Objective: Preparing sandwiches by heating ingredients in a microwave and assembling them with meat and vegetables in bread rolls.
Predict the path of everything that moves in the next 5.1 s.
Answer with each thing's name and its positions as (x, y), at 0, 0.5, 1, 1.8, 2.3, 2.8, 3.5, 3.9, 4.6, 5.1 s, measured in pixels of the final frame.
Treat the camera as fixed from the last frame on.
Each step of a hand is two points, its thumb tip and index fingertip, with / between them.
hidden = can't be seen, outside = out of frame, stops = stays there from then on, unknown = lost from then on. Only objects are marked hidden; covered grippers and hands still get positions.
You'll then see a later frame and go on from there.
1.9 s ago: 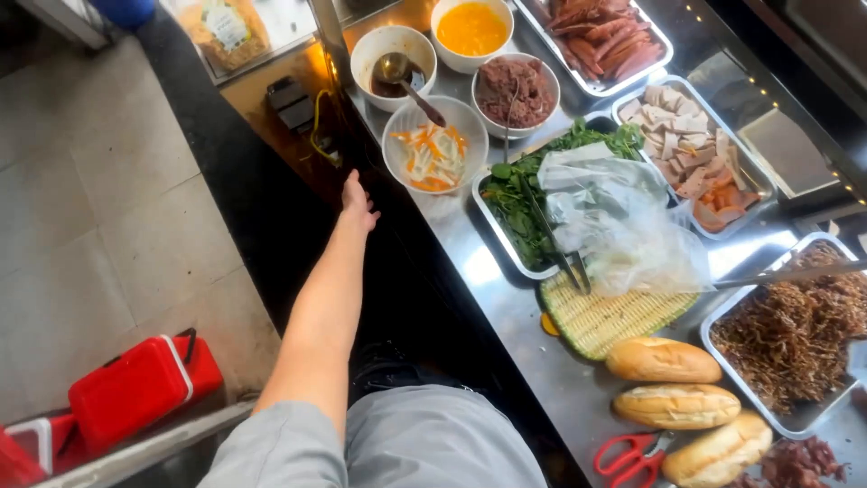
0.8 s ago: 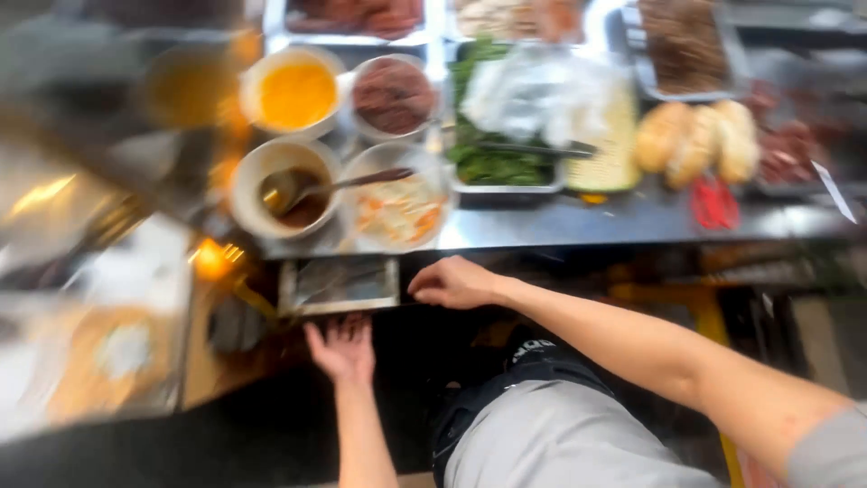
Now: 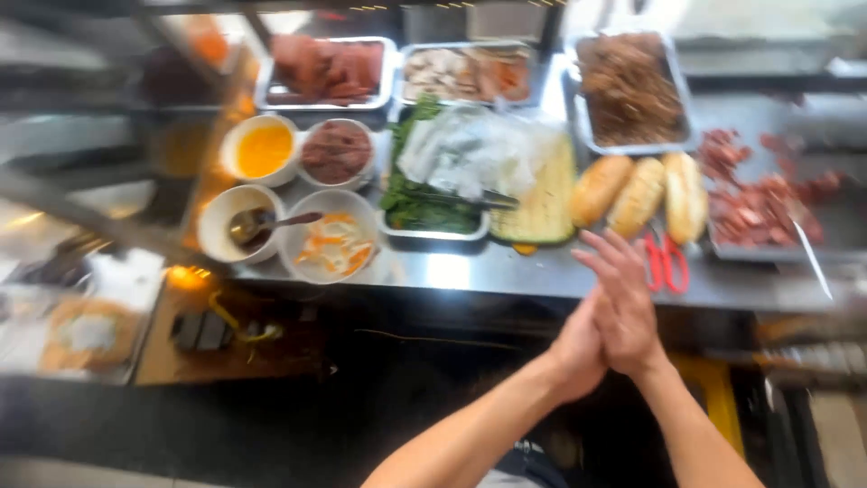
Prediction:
golden-brown bread roll: (599, 190) (599, 190) (599, 190) (599, 190) (603, 193) (779, 221) (748, 202) (748, 202) hidden hidden
long-handled metal spoon: (809, 252) (809, 252) (809, 252) (809, 252) (809, 252) (809, 252) (837, 245) (835, 197) (385, 151) (347, 137)
small metal spoon: (359, 179) (359, 179) (359, 179) (359, 179) (359, 179) (359, 179) (359, 179) (357, 177) (354, 174) (305, 168)
clear plastic bag: (512, 152) (512, 152) (512, 152) (516, 152) (541, 166) stops
left hand: (590, 286)/(617, 260) (290, 388)/(321, 355) unknown
right hand: (594, 307)/(563, 264) (275, 370)/(257, 361) (313, 254)/(312, 254) (515, 189)/(520, 168) (586, 209)/(625, 200) (774, 252)/(803, 243) outside outside (403, 166)/(402, 151) (369, 141)/(364, 133)

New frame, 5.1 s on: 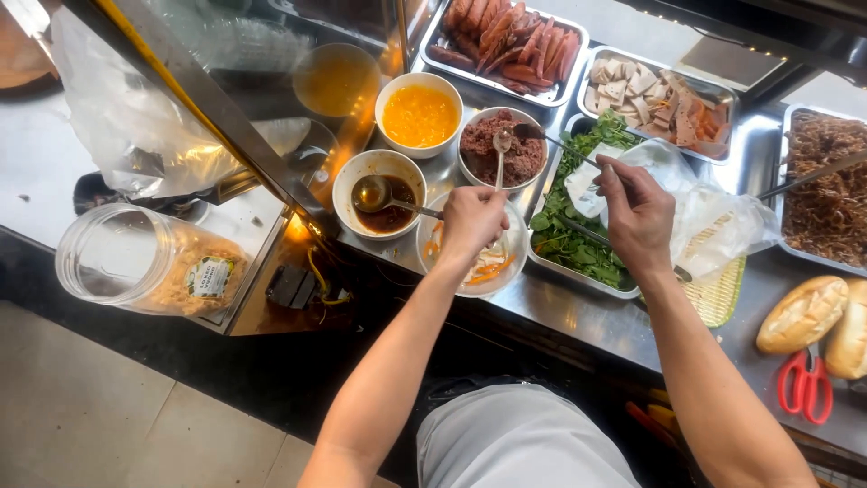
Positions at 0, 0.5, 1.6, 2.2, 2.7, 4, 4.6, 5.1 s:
long-handled metal spoon: (562, 146) (550, 148) (559, 152) (546, 165) (544, 163) (541, 163) (552, 153) (552, 179)
small metal spoon: (500, 163) (488, 168) (415, 140) (416, 140) (405, 144) stops
left hand: (506, 193)/(513, 212) (491, 196)/(497, 211) (400, 158)/(393, 167) (424, 172)/(418, 173) (442, 181)/(445, 182) (441, 202)/(445, 217) (438, 213)/(445, 216) (442, 216)/(449, 219)
right hand: (605, 170)/(598, 156) (581, 156)/(573, 149) (594, 165)/(586, 155) (567, 184)/(559, 172) (564, 177)/(556, 168) (572, 182)/(560, 173) (585, 174)/(575, 167) (582, 204)/(576, 193)

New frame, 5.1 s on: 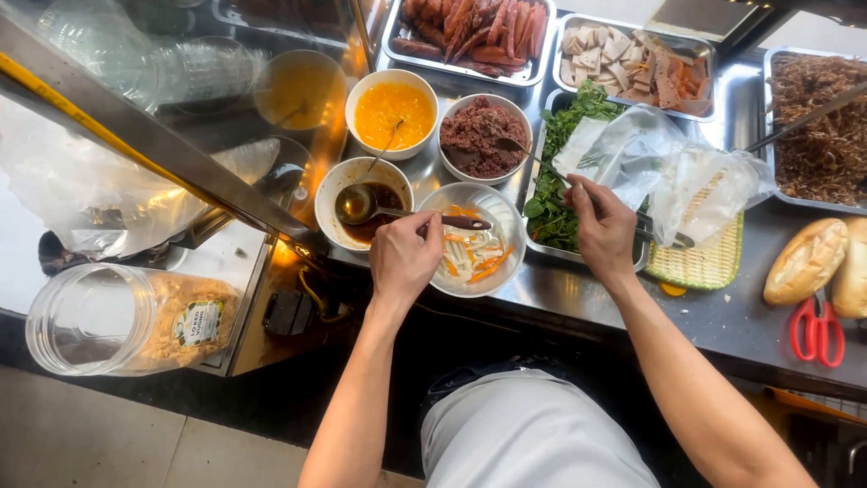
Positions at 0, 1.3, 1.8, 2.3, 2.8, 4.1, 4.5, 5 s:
long-handled metal spoon: (542, 163) outside outside outside (845, 213) (863, 226) (851, 224) (847, 228)
woven tray with green rim: (698, 240) (679, 227) (685, 215) (690, 217) (695, 207) (700, 203) stops
left hand: (435, 221)/(443, 221) (701, 277)/(700, 288) (693, 260)/(699, 270) (694, 265)/(701, 275) (698, 254)/(704, 263) (696, 248)/(704, 256) (748, 248)/(726, 240) (772, 249)/(751, 213)
right hand: (577, 186)/(569, 175) outside outside outside (852, 236)/(841, 226) outside outside/(862, 231) outside/(860, 230)

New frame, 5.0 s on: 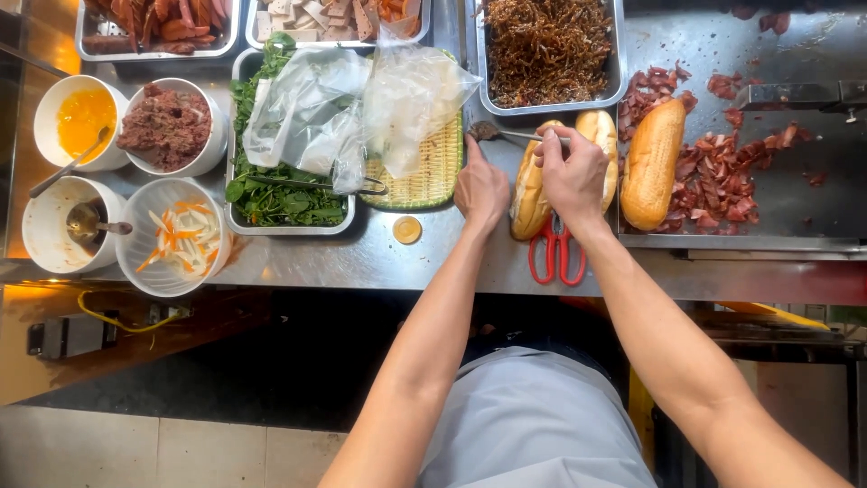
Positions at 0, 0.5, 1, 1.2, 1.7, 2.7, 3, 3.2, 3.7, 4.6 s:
long-handled metal spoon: (518, 136) (538, 139) (225, 100) (180, 121) (383, 98) (519, 145) (520, 127) (520, 140) (492, 150) (203, 141)
left hand: (484, 172)/(465, 136) (419, 199)/(402, 162) (174, 252)/(162, 227) (94, 269)/(84, 244) (220, 220)/(235, 202) (490, 191)/(467, 161) (493, 191)/(471, 155) (495, 189)/(475, 150) (352, 183)/(349, 158) (214, 184)/(196, 170)
right hand: (548, 133)/(536, 135) (584, 136)/(572, 130) (209, 125)/(202, 116) (143, 153)/(130, 145) (376, 115)/(370, 109) (549, 141)/(538, 142) (551, 128)/(541, 125) (553, 136)/(542, 136) (526, 137)/(513, 133) (192, 153)/(185, 133)

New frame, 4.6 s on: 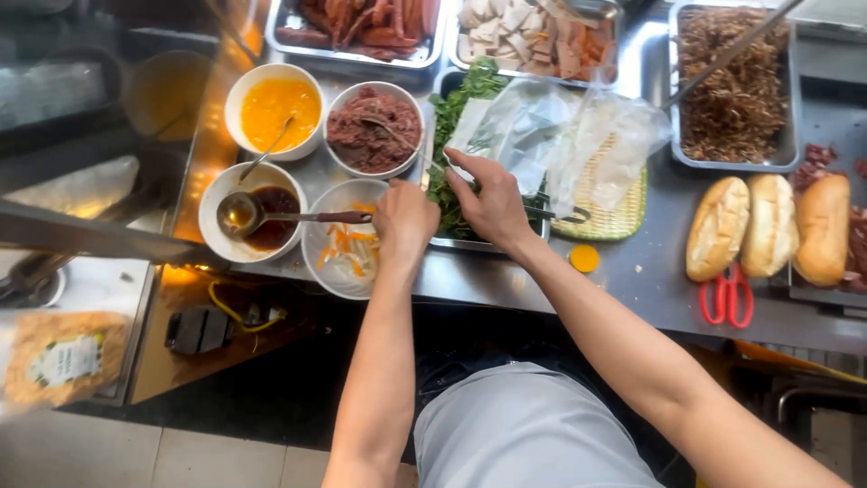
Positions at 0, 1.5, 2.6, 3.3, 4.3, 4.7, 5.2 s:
woven tray with green rim: (600, 179) (598, 169) (603, 172) (604, 167) (614, 164) stops
left hand: (420, 200)/(390, 182) (614, 250)/(610, 232) (608, 243)/(602, 245) (602, 245)/(606, 248) (560, 298)/(557, 285) (492, 326)/(497, 332) (509, 313)/(516, 298)
right hand: (452, 171)/(449, 151) (633, 175)/(639, 166) (670, 164)/(662, 130) (688, 160)/(653, 170) (456, 168)/(439, 130) (426, 132)/(407, 108) (485, 78)/(452, 76)

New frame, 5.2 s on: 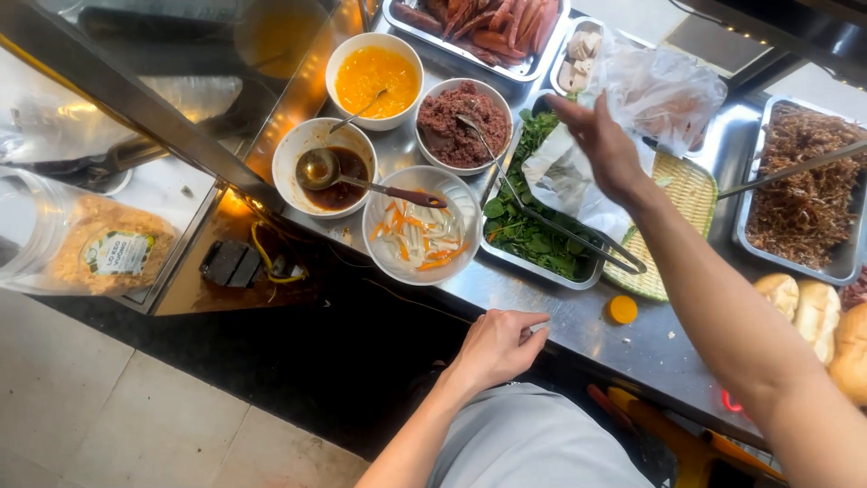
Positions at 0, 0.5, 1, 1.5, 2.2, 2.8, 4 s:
left hand: (541, 330)/(549, 318) (587, 323)/(594, 318) (666, 381)/(662, 372) (610, 401)/(610, 389) outside outside outside/(23, 371)
right hand: (598, 97)/(557, 88) (781, 275)/(711, 249) outside (680, 409)/(650, 361) outside outside (219, 324)/(238, 315)

